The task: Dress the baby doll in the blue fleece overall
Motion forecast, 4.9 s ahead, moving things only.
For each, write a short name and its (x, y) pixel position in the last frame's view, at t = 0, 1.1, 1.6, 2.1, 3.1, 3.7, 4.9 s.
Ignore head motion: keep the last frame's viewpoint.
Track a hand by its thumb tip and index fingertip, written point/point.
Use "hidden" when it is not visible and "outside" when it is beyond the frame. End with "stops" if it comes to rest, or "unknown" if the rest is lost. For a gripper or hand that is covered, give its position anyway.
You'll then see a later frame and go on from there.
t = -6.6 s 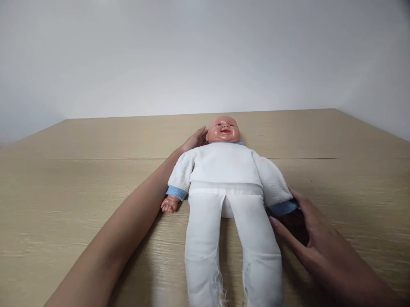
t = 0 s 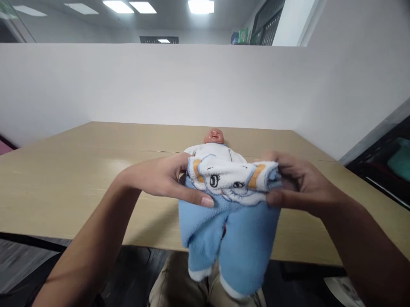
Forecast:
blue fleece overall: (231, 217) (226, 179) (228, 173) (231, 166) (213, 204) (209, 216) (215, 200)
left hand: (211, 204)/(222, 185) (208, 152)/(205, 154) (205, 162)/(204, 160) (217, 156)/(221, 155) (202, 188)/(202, 195) (199, 206)/(195, 212) (195, 184)/(196, 177)
right hand: (260, 199)/(254, 185) (237, 168)/(224, 168) (238, 163)/(219, 162) (243, 155)/(232, 167) (216, 192)/(215, 188) (212, 199)/(214, 195) (217, 192)/(214, 180)

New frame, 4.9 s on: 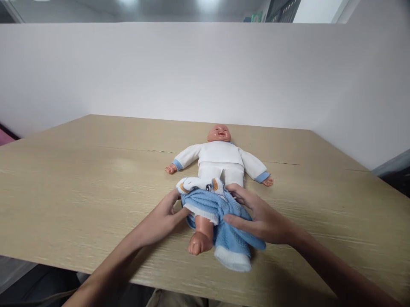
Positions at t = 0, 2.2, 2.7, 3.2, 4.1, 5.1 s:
blue fleece overall: (220, 217) (243, 214) (246, 215) (243, 207) (247, 238) (241, 234)
left hand: (196, 200)/(198, 188) (227, 224)/(240, 214) (236, 209)/(237, 205) (240, 203)/(256, 194) (245, 233)/(243, 219) (236, 238)/(240, 207)

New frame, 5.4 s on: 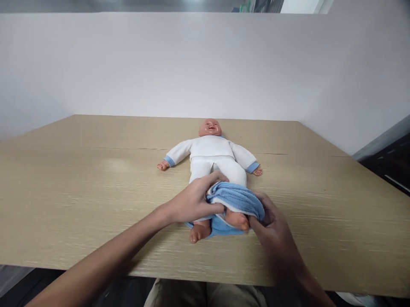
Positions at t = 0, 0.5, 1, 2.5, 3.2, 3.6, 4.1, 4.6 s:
baby doll in white top: (214, 160) (211, 161) (211, 161) (211, 161) (211, 168) stops
blue fleece overall: (229, 206) (223, 200) (218, 198) (208, 178) (211, 185) (211, 185) (213, 183) (211, 182)
left hand: (223, 209)/(229, 191) (210, 197)/(206, 188) (195, 188)/(191, 188) (197, 149)/(197, 150) (191, 156)/(195, 160) (192, 156)/(192, 159) (194, 155)/(194, 160) (194, 157)/(198, 158)
right hand: (244, 210)/(243, 197) (243, 183)/(245, 185) (237, 172)/(235, 180) (224, 148)/(226, 153) (233, 157)/(227, 157) (232, 160)/(232, 164) (232, 157)/(233, 163) (234, 156)/(232, 152)

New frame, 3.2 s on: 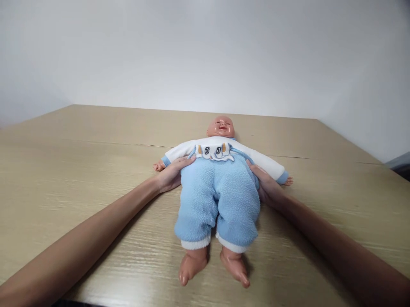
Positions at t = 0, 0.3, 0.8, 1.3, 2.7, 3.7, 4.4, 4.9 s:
blue fleece overall: (218, 193) (218, 194) (220, 190) (218, 189) (218, 185) (220, 183) (220, 189) (224, 191)
left hand: (196, 158)/(200, 162) (197, 158)/(197, 161) (199, 156)/(199, 162) (200, 159)/(203, 160) (199, 156)/(198, 159) (197, 155)/(201, 159) (191, 150)/(199, 152) (187, 148)/(192, 150)
right hand: (247, 162)/(238, 160) (245, 165)/(244, 169) (244, 160)/(245, 167) (247, 160)/(244, 153) (252, 161)/(242, 155) (251, 164)/(236, 164) (255, 162)/(240, 157) (248, 135)/(248, 149)

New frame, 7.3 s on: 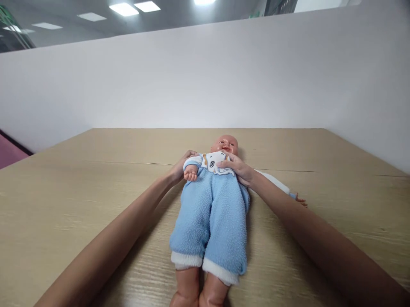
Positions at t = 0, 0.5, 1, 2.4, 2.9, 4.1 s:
blue fleece overall: (211, 211) (214, 214) (215, 217) (216, 218) (215, 216) (212, 212)
right hand: (216, 165)/(214, 156) (216, 167)/(214, 156) (216, 167)/(213, 157) (276, 201)/(278, 187) (272, 177)/(281, 168) unknown

